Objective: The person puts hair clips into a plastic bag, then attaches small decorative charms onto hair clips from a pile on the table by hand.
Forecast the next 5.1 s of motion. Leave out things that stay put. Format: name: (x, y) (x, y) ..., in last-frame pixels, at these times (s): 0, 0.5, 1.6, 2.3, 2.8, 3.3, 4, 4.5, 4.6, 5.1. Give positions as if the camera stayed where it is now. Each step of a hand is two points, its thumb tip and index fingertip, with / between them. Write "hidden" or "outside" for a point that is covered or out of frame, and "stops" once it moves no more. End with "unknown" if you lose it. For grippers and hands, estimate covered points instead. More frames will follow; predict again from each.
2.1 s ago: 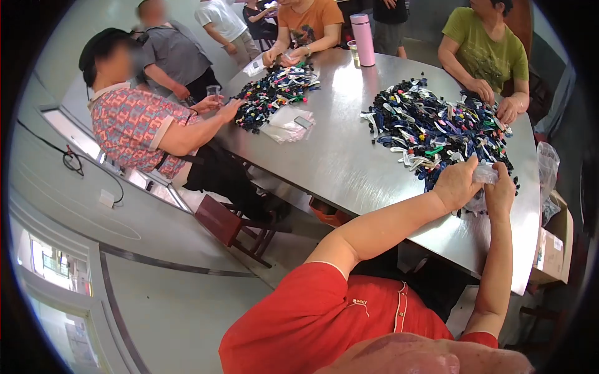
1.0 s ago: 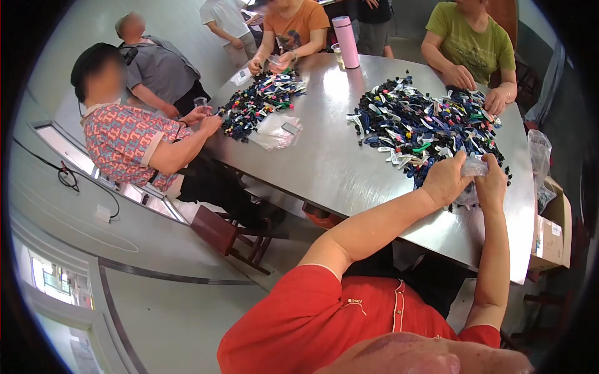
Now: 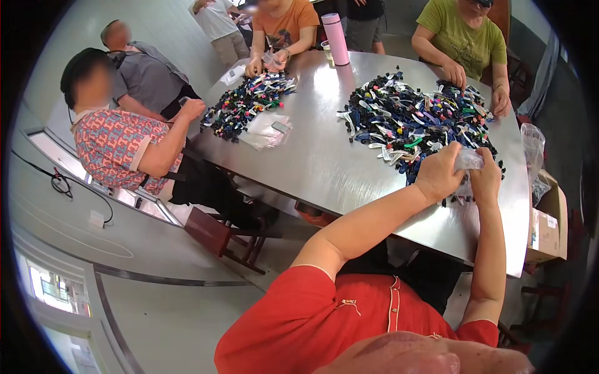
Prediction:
clear plastic bag: (467, 164) (461, 158) (460, 156) (458, 152) (454, 150) (463, 153) (520, 193) (554, 212) (554, 214) (540, 220)
left hand: (462, 172)/(457, 150) (441, 157)/(442, 144) (443, 152)/(445, 141) (446, 152)/(441, 135) (437, 154)/(438, 133) (452, 152)/(445, 132) (516, 177)/(523, 172) (539, 221)/(540, 213) (538, 225)/(541, 213) (555, 221)/(557, 215)
right hand: (476, 168)/(477, 151) (480, 166)/(478, 147) (471, 165)/(479, 148) (466, 163)/(473, 153) (463, 164)/(469, 149) (476, 164)/(480, 151) (525, 187)/(528, 185) (560, 202)/(559, 203) (559, 205)/(558, 206) (548, 213)/(548, 215)

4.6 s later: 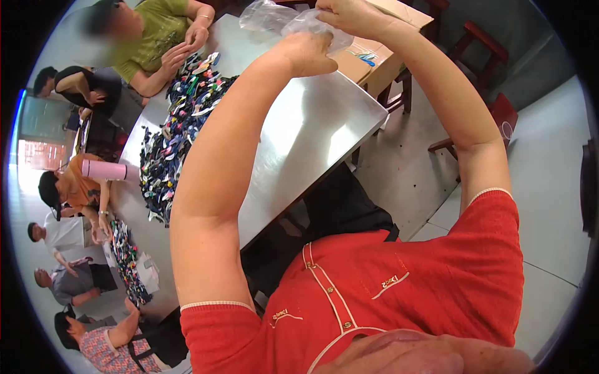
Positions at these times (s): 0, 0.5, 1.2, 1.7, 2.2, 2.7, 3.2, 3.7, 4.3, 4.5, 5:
clear plastic bag: (323, 30) (341, 46) (334, 51) stops
white hair clip: hidden hidden hidden hidden hidden hidden hidden (237, 142) (236, 143) (235, 144) (258, 129)
left hand: (326, 62)/(321, 47) (336, 31)/(336, 23) (202, 149)/(203, 139) (244, 186)/(216, 156) (221, 131)/(215, 122) (217, 158)/(211, 146) (237, 137)/(230, 134) (221, 139)/(221, 134) (223, 148)/(226, 143) (220, 145)/(219, 147) (227, 142)/(227, 143)
right hand: (319, 17)/(325, 17) (343, 28)/(348, 29) (336, 32)/(350, 23) (263, 97)/(263, 93) (240, 104)/(238, 101) (321, 22)/(321, 19) (251, 109)/(250, 105) (252, 105)/(247, 100) (272, 78)/(271, 74) (251, 119)/(244, 118) (260, 122)/(256, 118)

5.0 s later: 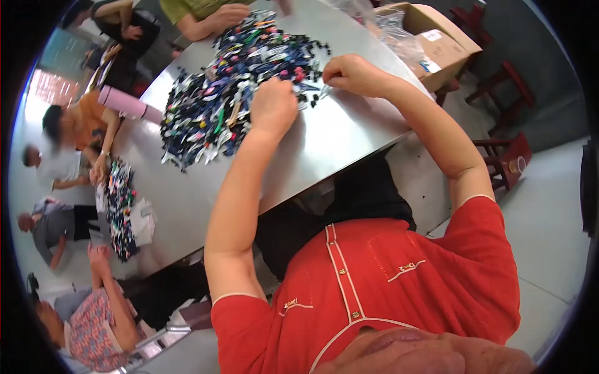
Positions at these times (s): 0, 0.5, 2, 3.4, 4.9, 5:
left hand: (289, 94)/(287, 95) (285, 95)/(284, 97) (297, 87)/(294, 85) (286, 95)/(274, 87) (286, 93)/(285, 91) (281, 91)/(281, 89)
right hand: (331, 84)/(327, 80) (400, 32)/(399, 29) (324, 79)/(319, 75) (318, 86)/(305, 79) (308, 69)/(304, 66) (308, 64)/(304, 61)

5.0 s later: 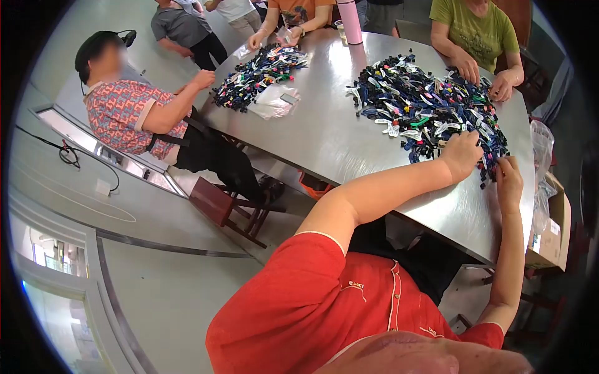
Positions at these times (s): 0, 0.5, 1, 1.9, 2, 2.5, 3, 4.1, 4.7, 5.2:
dark navy hair clip: (496, 165) (531, 160) (557, 208) hidden hidden hidden hidden hidden hidden hidden
left hand: (473, 158)/(473, 157) (478, 164)/(476, 163) (481, 169)/(482, 168) (490, 168)/(486, 165) (478, 165)/(476, 161) (477, 174)/(480, 173) (504, 176)/(506, 173) (476, 177)/(482, 167) (477, 170)/(472, 162) (494, 169)/(492, 167)
right hand: (499, 164)/(499, 159) (533, 168)/(533, 162) (556, 215)/(559, 212) (498, 173)/(499, 169) (503, 178)/(505, 176) (548, 211)/(550, 211) (508, 183)/(510, 179) (514, 189)/(514, 184) (499, 177)/(501, 173) (496, 173)/(499, 166)

